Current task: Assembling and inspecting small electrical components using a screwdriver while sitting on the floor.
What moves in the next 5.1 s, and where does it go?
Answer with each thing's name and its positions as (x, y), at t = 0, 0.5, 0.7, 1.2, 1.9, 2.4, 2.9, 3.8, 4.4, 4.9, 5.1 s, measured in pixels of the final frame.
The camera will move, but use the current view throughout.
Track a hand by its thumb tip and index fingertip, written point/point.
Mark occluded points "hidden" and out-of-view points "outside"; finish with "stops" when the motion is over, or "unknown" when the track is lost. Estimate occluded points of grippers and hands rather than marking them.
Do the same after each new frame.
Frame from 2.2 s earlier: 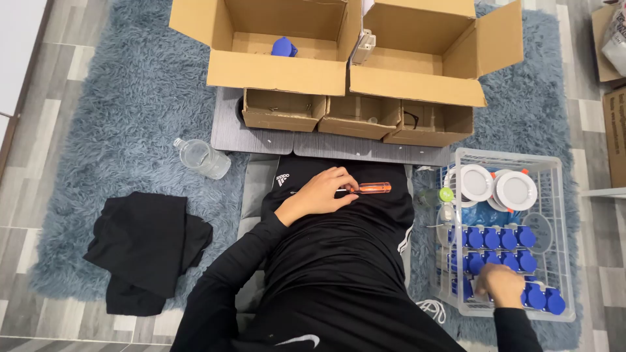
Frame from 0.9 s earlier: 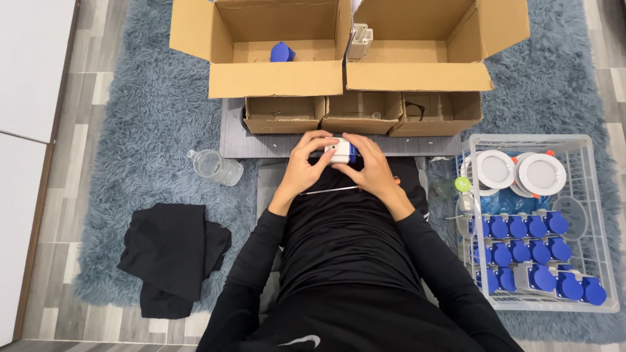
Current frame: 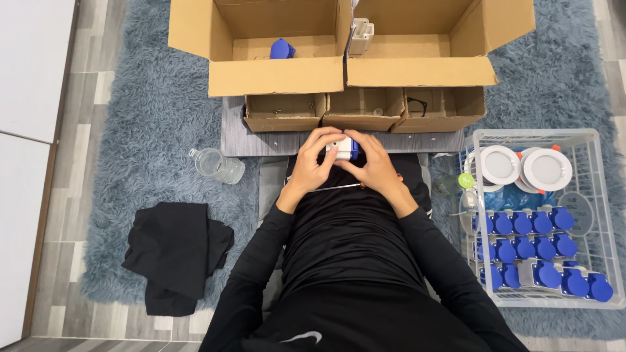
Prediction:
orange-handled screwdriver: (354, 185) (354, 185) (354, 185) (354, 185) (354, 185) (354, 185) (354, 185) (354, 185) (353, 186) (364, 187) (395, 177)
small translucent white plug: (335, 145) (333, 143) (335, 145) (332, 145) (330, 146) (328, 147) (338, 133) (357, 106) hidden hidden hidden
left hand: (336, 146)/(346, 136) (347, 146)/(330, 142) (338, 148)/(345, 139) (338, 148)/(339, 141) (347, 149)/(327, 143) (333, 151)/(335, 143) (332, 149)/(340, 138) (364, 111)/(356, 111) (353, 161)/(350, 143) (347, 160)/(346, 143) (344, 161)/(345, 144)
right hand: (337, 162)/(345, 131) (338, 163)/(344, 132) (340, 165)/(346, 132) (360, 161)/(363, 137) (374, 141)/(375, 133) (369, 148)/(369, 136) (336, 161)/(344, 134) (334, 163)/(342, 138) (366, 182)/(366, 165) (387, 191)/(387, 180) (428, 176)/(424, 169)

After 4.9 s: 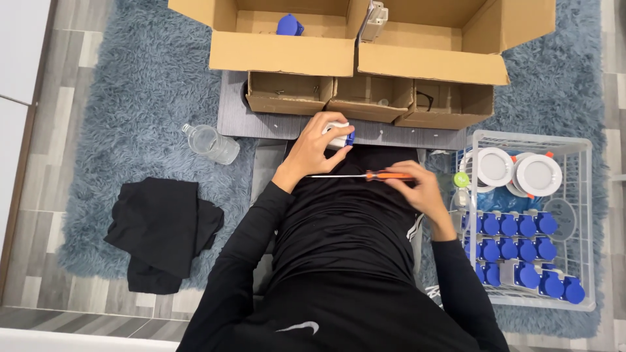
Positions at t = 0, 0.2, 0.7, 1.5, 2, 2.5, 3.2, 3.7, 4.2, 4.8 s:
orange-handled screwdriver: (364, 176) (395, 168) (406, 160) stops
right hand: (387, 182)/(388, 171) (429, 170)/(425, 163) (442, 165)/(439, 159) (447, 159)/(434, 159) (433, 163)/(429, 146) (428, 166)/(436, 150) (425, 164)/(432, 147) (428, 164)/(435, 147) (429, 164)/(437, 146) (439, 151)/(426, 152)

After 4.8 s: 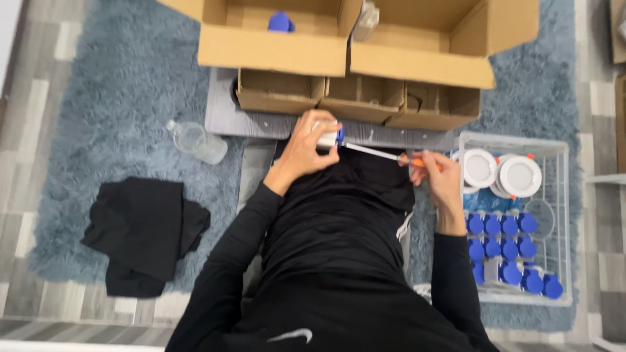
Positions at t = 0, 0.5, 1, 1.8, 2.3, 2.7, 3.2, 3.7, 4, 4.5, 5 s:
orange-handled screwdriver: (395, 157) (395, 155) (396, 156) (398, 158) (399, 153) (398, 155) (399, 155) (402, 154) (404, 150) (403, 144) (399, 156)
left hand: (336, 148)/(342, 126) (338, 146)/(341, 127) (340, 146)/(341, 127) (341, 145)/(345, 128) (340, 140)/(345, 129) (344, 138)/(349, 133) (344, 135)/(345, 133) (310, 94)/(312, 92) (323, 110)/(325, 103) (333, 144)/(341, 114) (335, 150)/(345, 139)
right hand: (427, 152)/(416, 152) (428, 155)/(423, 148) (432, 152)/(424, 151) (431, 162)/(428, 155) (430, 161)/(429, 153) (431, 161)/(427, 155) (432, 160)/(428, 154) (436, 163)/(434, 156) (440, 163)/(436, 152) (446, 157)/(439, 147) (443, 159)/(435, 153)

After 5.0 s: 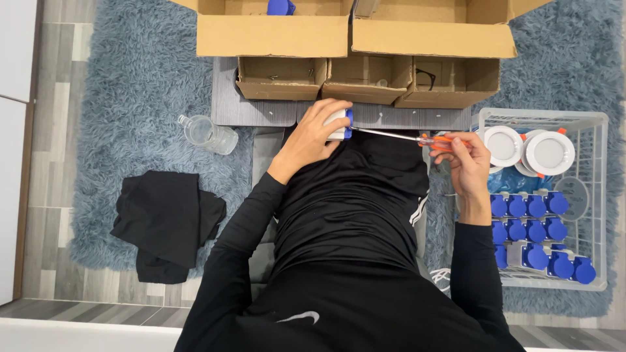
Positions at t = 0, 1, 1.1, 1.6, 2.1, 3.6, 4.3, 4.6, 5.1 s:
left hand: (341, 136)/(350, 123) (350, 130)/(347, 125) (350, 130)/(346, 125) (351, 128)/(348, 122) (350, 128)/(349, 118) (347, 125)/(349, 118) (347, 131)/(349, 118) stops
right hand: (459, 139)/(450, 133) (452, 137)/(433, 149) (447, 137)/(433, 153) (425, 155)/(436, 127) (430, 148)/(438, 134) (439, 138)/(436, 132) (435, 148)/(445, 127) (441, 139)/(437, 132) (439, 143)/(442, 131)

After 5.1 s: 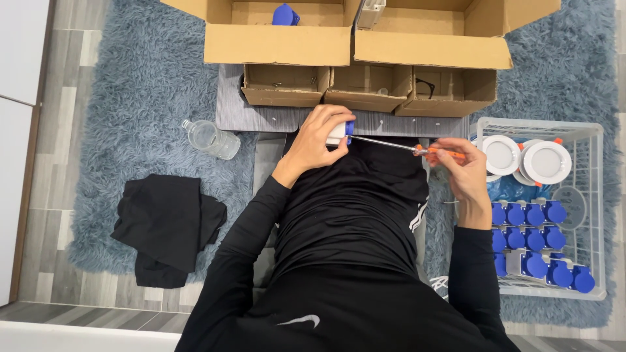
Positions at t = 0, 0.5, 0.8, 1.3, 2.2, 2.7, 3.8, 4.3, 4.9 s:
orange-handled screwdriver: (409, 148) (409, 147) (408, 148) (408, 149) (417, 147) (362, 180) (365, 186) (364, 181) (363, 175)
left hand: (346, 138)/(354, 119) (348, 138)/(354, 118) (347, 139)/(354, 118) (348, 140)/(353, 119) (347, 122)/(348, 123) (339, 99)/(338, 96) (442, 347)/(437, 345) (399, 271)/(411, 276) (338, 129)/(331, 127)
right hand: (439, 150)/(442, 138) (436, 151)/(442, 137) (445, 140)/(435, 138) (441, 144)/(433, 143) (452, 150)/(447, 146) (387, 176)/(382, 172) (382, 181)/(378, 178) (370, 179)/(367, 166) (391, 177)/(386, 167)

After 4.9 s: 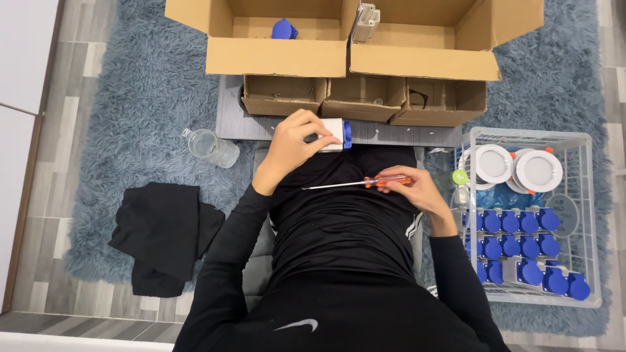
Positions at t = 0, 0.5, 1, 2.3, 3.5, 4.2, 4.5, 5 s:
orange-handled screwdriver: (360, 183) (416, 157) (411, 158) (404, 152) (405, 154) (413, 154) (412, 156) (412, 150)
left hand: (337, 137)/(330, 136) (345, 149)/(342, 118) (344, 150)/(348, 133) (347, 143)/(352, 133) (345, 142)/(350, 137) (354, 137)/(358, 133) (320, 102)/(322, 101) (351, 146)/(352, 117)
right hand: (387, 184)/(383, 174) (459, 162)/(452, 152) (453, 160)/(447, 154) (424, 168)/(439, 140) (440, 148)/(427, 146) (447, 157)/(439, 152) (446, 158)/(439, 153) (442, 162)/(441, 150)

